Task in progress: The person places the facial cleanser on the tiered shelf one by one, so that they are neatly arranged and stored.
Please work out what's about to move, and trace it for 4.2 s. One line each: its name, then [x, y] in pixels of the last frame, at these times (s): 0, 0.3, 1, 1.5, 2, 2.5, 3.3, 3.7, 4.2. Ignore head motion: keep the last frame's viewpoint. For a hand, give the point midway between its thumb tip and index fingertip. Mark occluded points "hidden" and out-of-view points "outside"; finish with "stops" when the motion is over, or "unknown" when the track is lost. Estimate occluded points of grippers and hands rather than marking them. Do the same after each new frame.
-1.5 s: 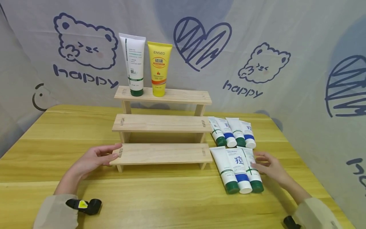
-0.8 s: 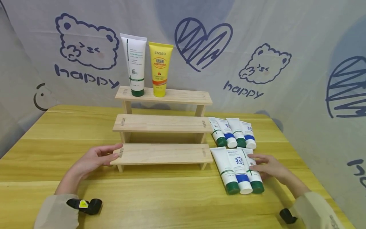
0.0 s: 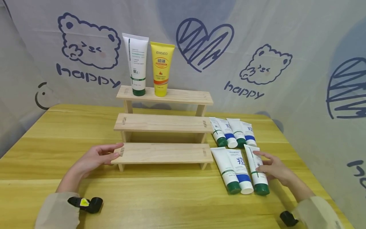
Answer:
white tube with green cap and crossed green stripes: [257, 169] [258, 166] [257, 150] [250, 135] [244, 120] [234, 107] [221, 83] [213, 75] [203, 71]
right hand: [249, 158] [250, 155] [250, 139] [245, 126] [243, 110] [236, 98] [224, 79] [214, 72] [202, 69]

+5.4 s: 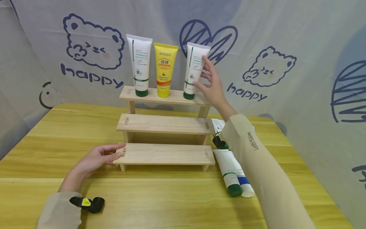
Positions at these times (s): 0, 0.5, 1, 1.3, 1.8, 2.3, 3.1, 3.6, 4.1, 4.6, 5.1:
right hand: [196, 71] [203, 78] [208, 86] [213, 93] [220, 106] [230, 121] [242, 149] [245, 162] [245, 164] [239, 164] [237, 165]

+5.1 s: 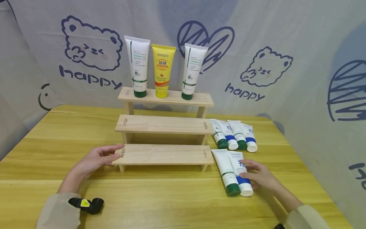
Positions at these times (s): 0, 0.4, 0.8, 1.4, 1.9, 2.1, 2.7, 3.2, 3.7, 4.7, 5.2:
white Hankey tube with blue band: [241, 173] [242, 173] [244, 170] [250, 161] [247, 152] [244, 149] [232, 139] [221, 132] [209, 127] [177, 115] [165, 106]
right hand: [235, 165] [237, 164] [240, 161] [243, 153] [240, 146] [240, 142] [229, 134] [220, 127] [209, 122] [178, 111] [164, 103]

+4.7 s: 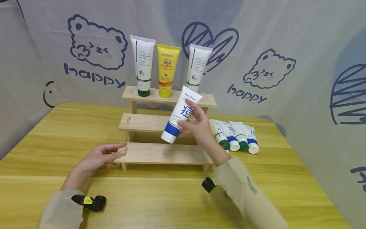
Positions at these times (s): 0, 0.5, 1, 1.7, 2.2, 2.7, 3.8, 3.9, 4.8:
white Hankey tube with blue band: [180, 115] [169, 105] [157, 99] [141, 98] stops
right hand: [181, 111] [168, 103] [156, 99] [139, 100] [143, 108] [152, 118] [184, 132] [187, 133] [215, 148]

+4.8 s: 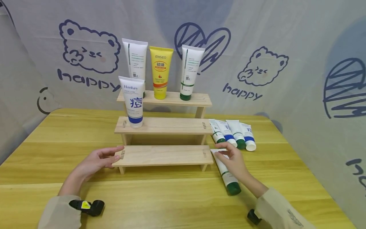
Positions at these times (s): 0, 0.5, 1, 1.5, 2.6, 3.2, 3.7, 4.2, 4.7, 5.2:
plain white tube with green cap and band: [225, 172] [225, 172] [225, 172] [225, 171] [228, 165] [228, 157] [223, 144] [214, 131] [203, 117] [190, 106]
right hand: [212, 148] [221, 155] [220, 159] [218, 162] [224, 154] [224, 147] [220, 136] [216, 124] [206, 111] [193, 102]

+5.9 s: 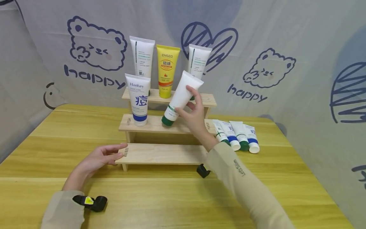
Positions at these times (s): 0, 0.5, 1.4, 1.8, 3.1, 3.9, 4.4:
plain white tube with green cap and band: [180, 99] [166, 99] stops
right hand: [180, 98] [166, 99] [171, 108] [180, 118] [219, 130] [242, 131] [248, 133]

